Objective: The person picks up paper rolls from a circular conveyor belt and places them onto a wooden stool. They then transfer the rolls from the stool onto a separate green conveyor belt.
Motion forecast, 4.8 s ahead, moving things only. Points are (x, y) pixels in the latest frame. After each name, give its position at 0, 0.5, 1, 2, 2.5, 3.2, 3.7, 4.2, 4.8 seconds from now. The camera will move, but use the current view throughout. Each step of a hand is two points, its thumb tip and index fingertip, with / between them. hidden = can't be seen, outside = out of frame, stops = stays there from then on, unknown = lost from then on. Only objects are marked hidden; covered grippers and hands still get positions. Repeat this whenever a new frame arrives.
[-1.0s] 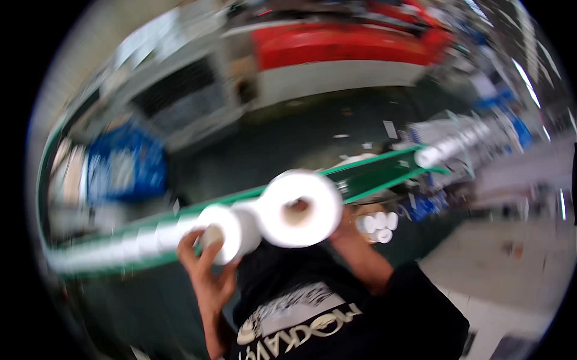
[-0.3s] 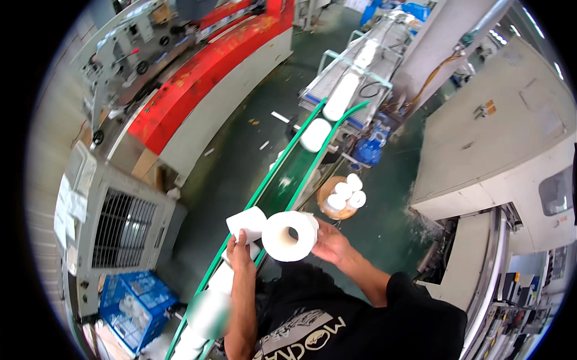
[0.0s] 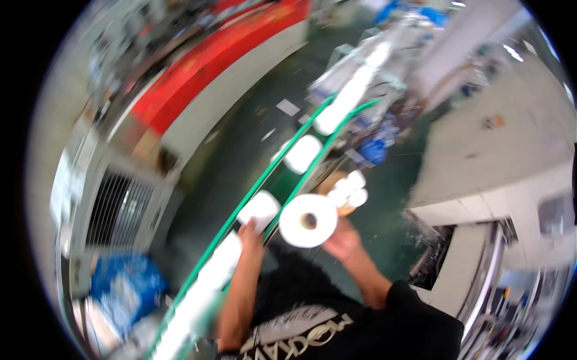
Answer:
white paper roll: (259, 211) (244, 232) (232, 235) hidden hidden hidden hidden hidden hidden
white paper roll: (308, 220) (305, 218) (243, 269) (216, 277) (211, 278) (243, 223) (331, 128) (341, 107) (331, 134)
left hand: (251, 215)/(253, 216) (258, 249)/(241, 239) (269, 282)/(210, 264) (239, 274)/(185, 276) (243, 277)/(185, 278) (244, 286)/(204, 271) (237, 336)/(239, 335) (249, 333)/(253, 335) (262, 348)/(264, 348)
right hand: (339, 225)/(325, 206) (326, 221)/(311, 206) (265, 247)/(246, 235) (224, 322)/(200, 305) (240, 244)/(233, 231) (272, 195)/(260, 194) (336, 116)/(336, 116) (351, 98)/(347, 100) (333, 123)/(331, 121)

